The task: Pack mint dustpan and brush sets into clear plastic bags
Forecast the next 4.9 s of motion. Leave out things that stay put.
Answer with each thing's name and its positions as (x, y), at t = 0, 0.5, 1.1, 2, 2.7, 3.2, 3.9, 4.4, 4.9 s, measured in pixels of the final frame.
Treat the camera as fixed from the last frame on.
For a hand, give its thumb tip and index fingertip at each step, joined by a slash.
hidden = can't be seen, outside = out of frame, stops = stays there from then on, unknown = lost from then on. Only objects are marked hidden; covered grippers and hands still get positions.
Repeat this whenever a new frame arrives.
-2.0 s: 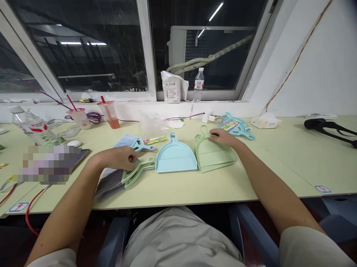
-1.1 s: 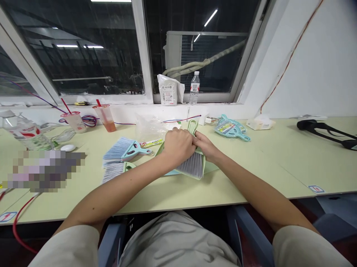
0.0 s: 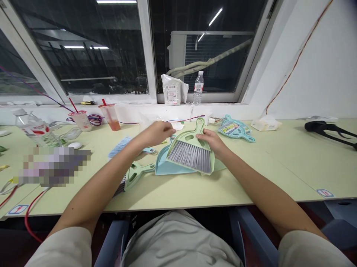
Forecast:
mint brush with grey bristles: (191, 145) (196, 140) (196, 141) (198, 144) (194, 143) (201, 135) (205, 127) (188, 136) (178, 143)
mint dustpan: (193, 151) (196, 143) (196, 143) (198, 147) (195, 146) (201, 139) (205, 130) (188, 139) (178, 146)
yellow and white label card: (154, 142) (154, 142) (164, 141) (197, 141) (193, 143) (200, 135) (204, 126) (185, 134) (170, 141)
clear plastic bag: (153, 126) (153, 126) (153, 126) (153, 126) (157, 124) (163, 123) (172, 147) (175, 157) (175, 162)
left hand: (174, 132)/(171, 138) (157, 146)/(158, 142) (157, 138)/(156, 138) (186, 148)/(186, 150) (159, 116)/(156, 115) (154, 110)/(153, 110) (166, 142)/(164, 142) (175, 136)/(168, 134) (171, 139)/(172, 136)
right hand: (195, 136)/(195, 135) (203, 134)/(203, 133) (202, 136)/(202, 133) (199, 138)/(200, 136) (199, 138)/(200, 136) (207, 131)/(207, 130) (211, 128)/(210, 123) (194, 137)/(195, 132) (183, 141)/(185, 135)

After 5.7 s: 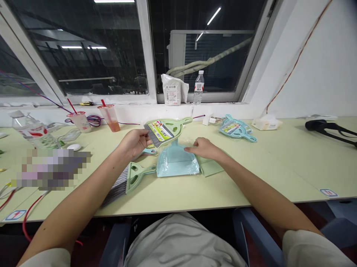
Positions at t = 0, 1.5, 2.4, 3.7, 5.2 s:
mint brush with grey bristles: (165, 131) (166, 142) (167, 141) (170, 145) (180, 139)
mint dustpan: (166, 133) (168, 145) (169, 144) (171, 148) (182, 142)
yellow and white label card: (160, 131) (161, 142) (162, 141) (165, 145) (175, 140)
clear plastic bag: (178, 160) (207, 133) (197, 145) (195, 146) (179, 146)
left hand: (149, 132)/(155, 126) (151, 142)/(157, 137) (153, 140)/(158, 136) (155, 143)/(159, 139) (156, 137)/(151, 135)
right hand: (184, 151)/(197, 149) (215, 128)/(213, 124) (201, 133)/(200, 130) (197, 136)/(193, 130) (200, 133)/(202, 138)

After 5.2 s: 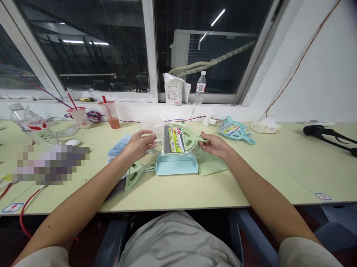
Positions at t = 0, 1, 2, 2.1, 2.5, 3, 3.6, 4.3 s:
mint brush with grey bristles: (181, 139) (180, 155) (178, 165) (177, 162) (179, 150) (176, 143) (172, 135) (202, 122)
mint dustpan: (182, 141) (180, 159) (179, 169) (178, 166) (179, 154) (177, 147) (173, 138) (203, 124)
yellow and white label card: (176, 139) (176, 150) (167, 158) (168, 156) (175, 146) (173, 139) (169, 132) (199, 121)
clear plastic bag: (180, 145) (177, 159) (175, 168) (175, 165) (177, 155) (174, 148) (172, 140) (201, 124)
left hand: (157, 136)/(152, 133) (166, 143)/(164, 138) (169, 149)/(168, 147) (168, 146)/(165, 146) (162, 139)/(159, 140) (158, 137)/(158, 135) (156, 134)/(154, 133) (158, 139)/(158, 134)
right hand: (200, 133)/(202, 138) (190, 143)/(190, 135) (172, 155)/(170, 155) (172, 151)/(173, 151) (193, 134)/(199, 140) (202, 124)/(205, 132) (185, 152)/(190, 142) (214, 128)/(210, 124)

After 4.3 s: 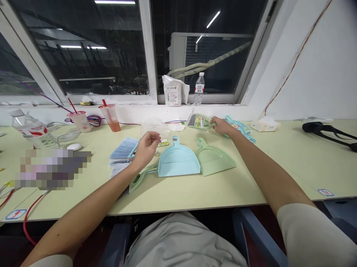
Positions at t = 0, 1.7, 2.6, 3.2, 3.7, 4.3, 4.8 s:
mint brush with grey bristles: (202, 122) (202, 132) stops
mint dustpan: (203, 124) (203, 133) stops
mint brush with grey bristles: (133, 182) (133, 182) (136, 177) (150, 156) (167, 149) (175, 151) (185, 144)
mint dustpan: (215, 159) (215, 159) (215, 159) (218, 154) (223, 144) hidden (195, 148)
yellow and white label card: (199, 122) (199, 132) (199, 132) (199, 132) (199, 132) (199, 132) hidden
clear plastic bag: (201, 124) (200, 133) stops
left hand: (160, 141)/(159, 136) (148, 155)/(153, 151) (153, 169)/(150, 169) (167, 143)/(158, 146) (176, 126)/(169, 135) (176, 128)/(168, 128) (184, 134)/(181, 139)
right hand: (215, 128)/(211, 124) (204, 128)/(200, 128) (188, 143)/(190, 148) (216, 148)/(216, 146) (219, 131)/(215, 132) (177, 140)/(171, 136) (186, 135)/(186, 139)

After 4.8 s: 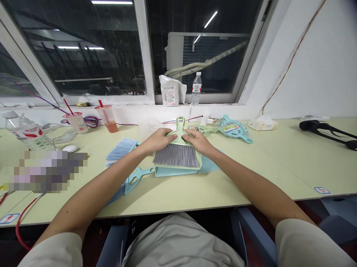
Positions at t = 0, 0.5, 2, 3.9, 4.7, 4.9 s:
mint brush with grey bristles: (178, 144) (180, 145) (185, 141) (185, 139) (156, 124) (147, 122)
mint dustpan: (180, 149) (181, 151) (185, 145) (185, 142) (154, 127) (145, 124)
yellow and white label card: hidden hidden (158, 144) (186, 144) (151, 124) (141, 122)
left hand: (180, 135)/(178, 139) (180, 136)/(176, 140) (154, 135)/(154, 136) (156, 124)/(158, 124) (142, 127)/(146, 122) (133, 124)/(137, 120)
right hand: (182, 135)/(182, 139) (183, 136)/(185, 141) (188, 134)/(188, 135) (191, 136)/(191, 134) (178, 119)/(177, 120) (172, 119)/(175, 119)

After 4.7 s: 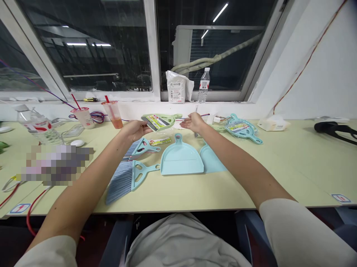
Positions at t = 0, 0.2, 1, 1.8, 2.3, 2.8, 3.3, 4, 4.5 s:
mint brush with grey bristles: (161, 122) (152, 119) (151, 119) (161, 131) (159, 129) (160, 128) (164, 129) (177, 134) (177, 131)
mint dustpan: (161, 124) (152, 121) (152, 121) (162, 133) (160, 131) (161, 130) (165, 131) (178, 136) (178, 133)
yellow and white label card: (157, 122) (148, 119) (147, 120) (156, 130) (154, 128) (155, 128) (159, 129) (170, 135) (170, 131)
clear plastic bag: (161, 133) (161, 133) (159, 133) (194, 123) (191, 123) (191, 122) (189, 126) (185, 136) (178, 134)
left hand: (147, 124)/(151, 119) (139, 121)/(143, 116) (137, 122)/(140, 117) (148, 130)/(153, 125) (146, 128)/(150, 122) (147, 128)/(152, 124) (151, 130)/(156, 127) (162, 134)/(164, 133) (161, 130)/(161, 130)
right hand: (185, 117)/(183, 118) (178, 117)/(181, 117) (168, 115)/(167, 118) (206, 125)/(207, 123) (200, 130)/(201, 122) (200, 134)/(202, 123) (197, 134)/(194, 124) (193, 129)/(188, 128) (195, 121)/(194, 127)

